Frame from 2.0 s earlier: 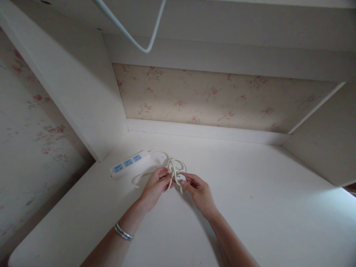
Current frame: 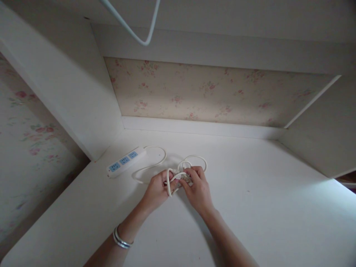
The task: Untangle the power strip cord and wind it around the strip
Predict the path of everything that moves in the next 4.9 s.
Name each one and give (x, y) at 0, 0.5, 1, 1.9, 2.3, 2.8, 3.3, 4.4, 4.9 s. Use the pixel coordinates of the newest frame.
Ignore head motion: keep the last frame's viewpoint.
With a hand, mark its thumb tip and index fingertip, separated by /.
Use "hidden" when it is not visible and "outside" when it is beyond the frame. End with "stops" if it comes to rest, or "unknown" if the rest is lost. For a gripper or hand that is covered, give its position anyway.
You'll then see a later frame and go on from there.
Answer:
white power strip cord with plug: (179, 174) (179, 176) (175, 173) (179, 171) (179, 172) (177, 174) (177, 175) (177, 183) (175, 181)
left hand: (180, 180)/(174, 184) (175, 172)/(175, 169) (166, 170)/(164, 162) (175, 187)/(187, 179) (174, 184)/(185, 175) (174, 177)/(175, 174) (175, 178)/(177, 172) (174, 176)/(179, 176) (172, 175)/(176, 172)
right hand: (183, 178)/(183, 171) (185, 175)/(184, 174) (189, 173)/(186, 169) (189, 171)/(184, 172) (178, 197)/(177, 174) (189, 179)/(185, 178) (190, 182)/(189, 182) (188, 182)/(186, 180) (200, 170)/(195, 170)

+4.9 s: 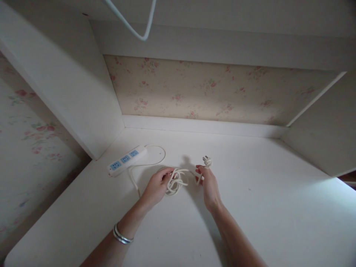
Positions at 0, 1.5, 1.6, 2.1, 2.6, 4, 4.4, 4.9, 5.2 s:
white power strip cord with plug: (176, 179) (175, 179) (174, 181) (174, 183) (172, 190) stops
left hand: (173, 173)/(177, 170) (173, 171)/(172, 169) (172, 171)/(172, 168) (176, 174)/(178, 175) (176, 177)/(177, 183) (163, 164)/(169, 169) (173, 173)/(171, 171) (174, 172)/(173, 171) (177, 174)/(174, 173)
right hand: (200, 168)/(195, 168) (203, 164)/(196, 168) (204, 163)/(197, 167) (190, 170)/(192, 166) (181, 180)/(180, 177) (186, 172)/(185, 170) (184, 174)/(183, 171) (182, 175)/(177, 173) (183, 174)/(181, 175)

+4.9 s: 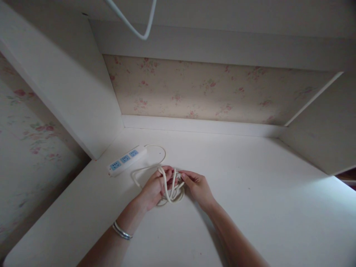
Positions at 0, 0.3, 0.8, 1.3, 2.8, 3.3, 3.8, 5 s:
white power strip cord with plug: (172, 186) (172, 187) (170, 188) (174, 191) (184, 179) (179, 175) (187, 180) (186, 186)
left hand: (175, 171)/(173, 171) (177, 173)/(174, 172) (165, 164)/(166, 164) (172, 176)/(177, 167) (180, 197)/(187, 188) (179, 188)/(180, 188) (182, 189)/(185, 184) (176, 178)/(179, 171)
right hand: (182, 174)/(177, 172) (183, 174)/(181, 175) (180, 178)/(178, 170) (195, 170)/(185, 177) (229, 158)/(230, 160) (219, 159)/(219, 157) (221, 159)/(226, 158) (197, 168)/(194, 172)

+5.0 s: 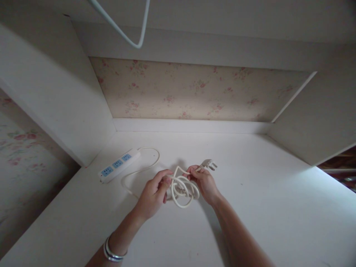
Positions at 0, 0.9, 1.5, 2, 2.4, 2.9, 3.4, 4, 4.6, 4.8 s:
white power strip cord with plug: (181, 187) (181, 189) (180, 188) (183, 194) (181, 195) (181, 190) (182, 194) (180, 190) (179, 186) (178, 186)
left hand: (170, 180)/(173, 173) (173, 180)/(175, 178) (171, 178)/(173, 171) (176, 188)/(181, 178) (176, 187)/(181, 185) (176, 184)/(178, 180) (178, 189)/(181, 185) (174, 185)/(177, 181) (173, 182)/(175, 179) (173, 181)/(174, 174)
right hand: (191, 168)/(188, 173) (190, 167)/(188, 166) (203, 159)/(191, 162) (189, 169)/(180, 173) (183, 176)/(174, 177) (185, 175)/(185, 174) (180, 183)/(176, 177) (184, 174)/(178, 170) (187, 168)/(184, 170) (182, 175)/(176, 174)

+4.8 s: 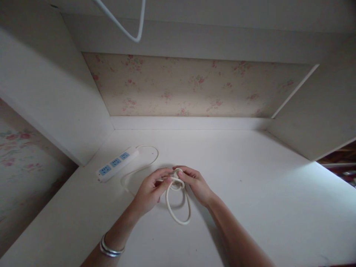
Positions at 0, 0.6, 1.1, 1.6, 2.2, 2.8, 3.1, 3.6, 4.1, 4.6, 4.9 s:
white power strip cord with plug: (176, 184) (170, 178) (162, 169) (159, 161) (157, 164) (140, 160) (144, 161) (154, 165) (164, 170) (170, 180) (170, 181)
left hand: (172, 179)/(173, 172) (165, 171)/(167, 169) (151, 166)/(155, 173) (157, 173)/(150, 163) (155, 175)/(152, 157) (136, 170)/(129, 160) (138, 167)/(136, 161) (160, 172)/(166, 167) (175, 188)/(184, 180) (154, 166)/(162, 171) (158, 169)/(160, 176)
right hand: (180, 172)/(175, 172) (172, 184)/(174, 165) (182, 168)/(181, 175) (198, 162)/(194, 151) (192, 166)/(189, 152) (192, 168)/(196, 172) (194, 165)/(193, 168) (185, 170)/(182, 172) (183, 175)/(179, 164) (192, 173)/(183, 165) (192, 171)/(183, 166)

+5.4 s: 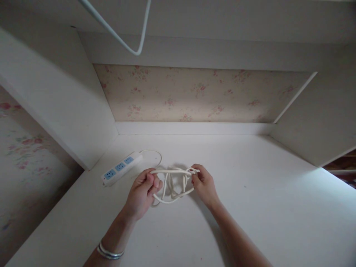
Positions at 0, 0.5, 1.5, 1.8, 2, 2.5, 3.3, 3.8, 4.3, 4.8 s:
white power strip cord with plug: (174, 183) (173, 184) (174, 181) (179, 182) (184, 179) (187, 170) (186, 169) (185, 169) (182, 168) (182, 170)
left hand: (151, 173)/(155, 179) (143, 172)/(144, 176) (145, 184)/(150, 190) (157, 182)/(159, 190) (158, 177)/(159, 187) (158, 176)/(159, 180) (168, 180)/(172, 170) (168, 180)/(173, 170) (164, 175)/(167, 165) (166, 175)/(169, 167)
right hand: (193, 174)/(190, 170) (189, 172)/(192, 171) (194, 165)/(195, 168) (201, 163)/(196, 172) (205, 162)/(196, 171) (207, 162)/(199, 166) (197, 164)/(195, 164) (191, 169)/(188, 172) (188, 174)/(184, 172) (186, 174)/(183, 174)

